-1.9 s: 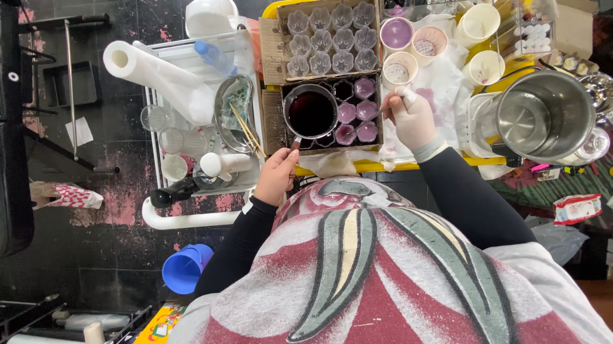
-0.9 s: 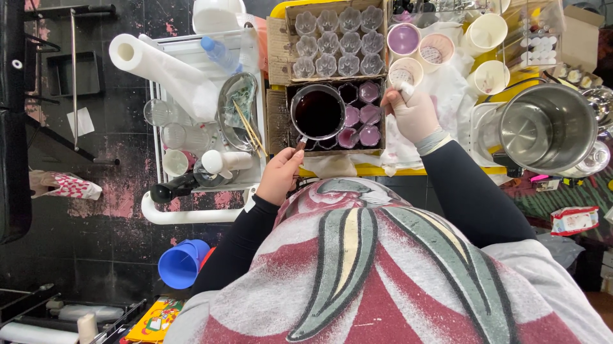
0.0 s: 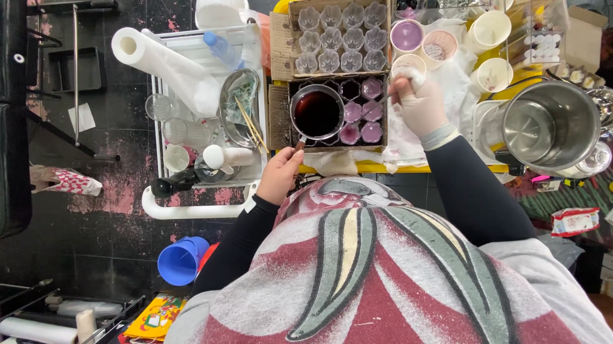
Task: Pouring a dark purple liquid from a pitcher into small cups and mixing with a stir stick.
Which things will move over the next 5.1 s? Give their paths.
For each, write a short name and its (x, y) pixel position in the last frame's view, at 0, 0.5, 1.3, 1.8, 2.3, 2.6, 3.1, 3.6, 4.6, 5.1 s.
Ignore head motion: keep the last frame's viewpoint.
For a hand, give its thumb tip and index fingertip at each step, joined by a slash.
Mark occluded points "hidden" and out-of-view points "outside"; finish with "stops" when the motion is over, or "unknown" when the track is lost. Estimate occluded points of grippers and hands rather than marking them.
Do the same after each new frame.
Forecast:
small metal pitcher with handle: (316, 112) (324, 115) (330, 115) (318, 104) (317, 103) (316, 103) (315, 105) (318, 105) (320, 109) (320, 112)
long metal stirring spoon: (386, 98) (355, 110) (364, 110) (401, 113) (398, 124) (395, 123) (392, 122) (397, 124) stops
right hand: (397, 78)/(393, 88) (389, 97)/(381, 106) (412, 88)/(398, 99) (461, 95)/(441, 106) (444, 103)/(429, 115) (432, 102)/(419, 114) (430, 99)/(417, 113) (435, 107)/(421, 118) (432, 112)/(421, 124) (429, 109)/(418, 120)

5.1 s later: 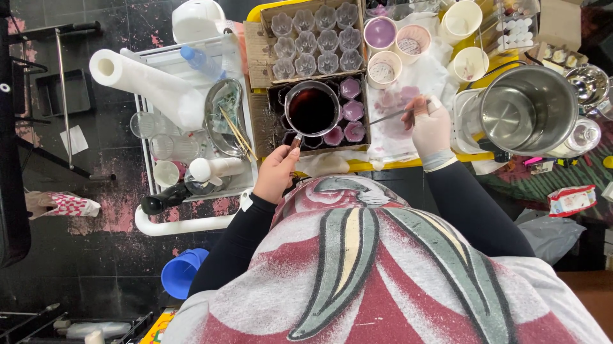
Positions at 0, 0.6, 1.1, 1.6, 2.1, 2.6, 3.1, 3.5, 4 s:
small metal pitcher with handle: (311, 109) (317, 116) (323, 120) (306, 111) (301, 105) stops
long metal stirring spoon: (387, 118) (371, 106) (353, 119) (375, 110) (380, 119) (378, 112) (376, 105) (368, 103) (364, 99)
left hand: (295, 151)/(296, 160) (299, 158)/(301, 165) (302, 161)/(302, 167) (291, 152)/(293, 160) stops
right hand: (419, 97)/(409, 109) (419, 93)/(402, 103) (387, 96)/(376, 107) (427, 89)/(411, 101) (417, 95)/(408, 108) (403, 87)/(397, 98) (389, 87)/(391, 97) (373, 89)/(376, 95) (365, 84)/(368, 89)

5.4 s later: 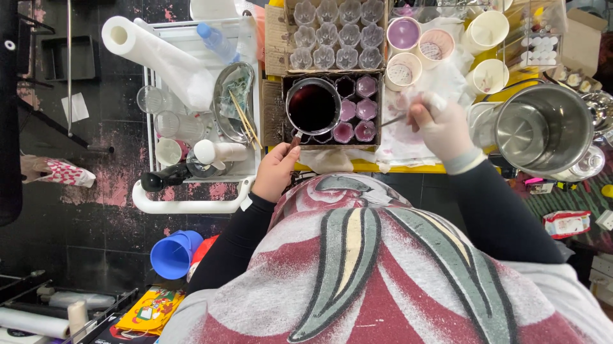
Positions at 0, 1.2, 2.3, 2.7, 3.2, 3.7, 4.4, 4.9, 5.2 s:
small metal pitcher with handle: (312, 106) (330, 106) (327, 106) (325, 108) (323, 108) (319, 106) (323, 107) (320, 107) (320, 111)
long metal stirring spoon: (394, 120) (391, 140) (382, 145) (385, 146) (379, 149) (382, 148) (386, 138) (400, 120) (378, 108)
right hand: (411, 107)/(410, 112) (408, 157)/(409, 155) (384, 176)/(392, 167) (388, 175)/(396, 165) (385, 178)/(391, 168) (388, 171)/(395, 165) (409, 150)/(407, 148) (456, 122)/(438, 126) (440, 110)/(423, 111)

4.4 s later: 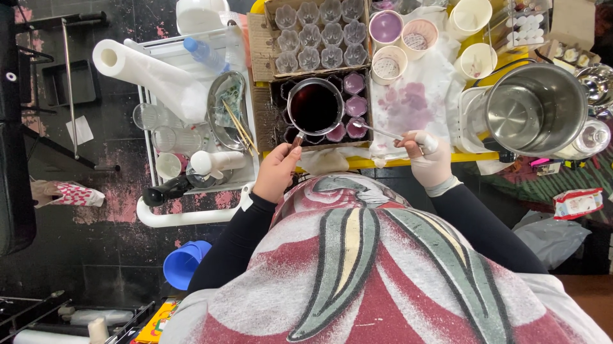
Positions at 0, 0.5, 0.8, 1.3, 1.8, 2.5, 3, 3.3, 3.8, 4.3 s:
small metal pitcher with handle: (315, 106) (312, 107) (313, 110) (319, 115) (324, 114) (307, 103) (311, 103) (309, 103) (310, 104) (320, 109)
long metal stirring spoon: (380, 132) (392, 113) (369, 103) (343, 118) (347, 119) (392, 121) (386, 120) (386, 120) (389, 120) (379, 99)
right hand: (404, 142)/(403, 140) (448, 109)/(431, 115) (430, 99)/(414, 102) (369, 100)/(365, 113) (386, 94)/(375, 108) (444, 108)/(430, 119) (428, 102)/(415, 115) (431, 102)/(419, 114) (440, 102)/(425, 115) (440, 84)/(424, 95)

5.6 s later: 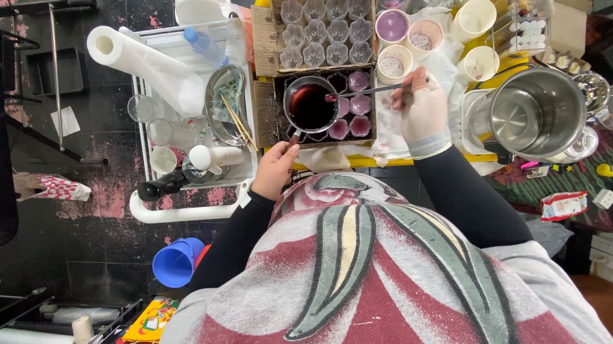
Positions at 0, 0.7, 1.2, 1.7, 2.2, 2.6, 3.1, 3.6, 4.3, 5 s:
small metal pitcher with handle: (310, 104) (294, 103) (295, 103) (298, 103) (300, 103) (301, 104) (302, 104) (304, 105) (314, 109) (291, 99)
long metal stirring spoon: (369, 92) (369, 97) (369, 97) (367, 98) (369, 101) (368, 100) (368, 102) (381, 88) (346, 112) (369, 101)
right hand: (425, 69)/(409, 83) (410, 78)/(397, 92) (408, 78)/(396, 90) (406, 78)/(393, 92) (405, 83)/(394, 96) (403, 82)/(394, 95) (404, 84)/(393, 96) (434, 75)/(417, 86) (389, 89)/(377, 103) (414, 83)/(402, 96)

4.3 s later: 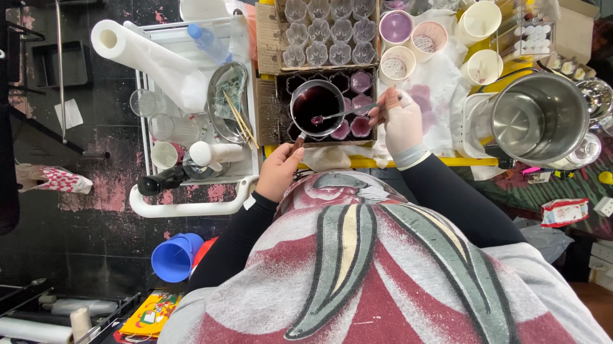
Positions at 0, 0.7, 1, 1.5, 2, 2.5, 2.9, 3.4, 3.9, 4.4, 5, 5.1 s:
small metal pitcher with handle: (317, 108) (294, 97) (299, 100) (302, 100) (303, 100) (303, 100) (304, 101) (305, 101) (309, 104) (317, 106) (312, 106) (307, 105)
long metal stirring spoon: (349, 112) (373, 101) (372, 99) (370, 103) (366, 110) (371, 113) (372, 111) (372, 108) (368, 91) (349, 106) (363, 99) (369, 94)
left hand: (300, 150)/(301, 157) (285, 142)/(286, 150) (288, 144)/(289, 153) (290, 145)/(291, 154) (291, 144)/(292, 154) (291, 144)/(292, 154) (291, 145)/(292, 155) (292, 146)/(293, 154) (295, 148)/(298, 155) (302, 151)/(305, 155) (297, 150)/(299, 158) (294, 148)/(296, 157)
right hand: (393, 89)/(380, 103) (418, 84)/(406, 97) (414, 86)/(402, 98) (409, 93)/(397, 105) (391, 112)/(389, 111) (394, 115)/(392, 116) (394, 112)/(391, 113) (401, 108)/(396, 111) (424, 84)/(403, 94) (378, 98)/(372, 109) (418, 74)/(399, 92) (426, 70)/(408, 87)

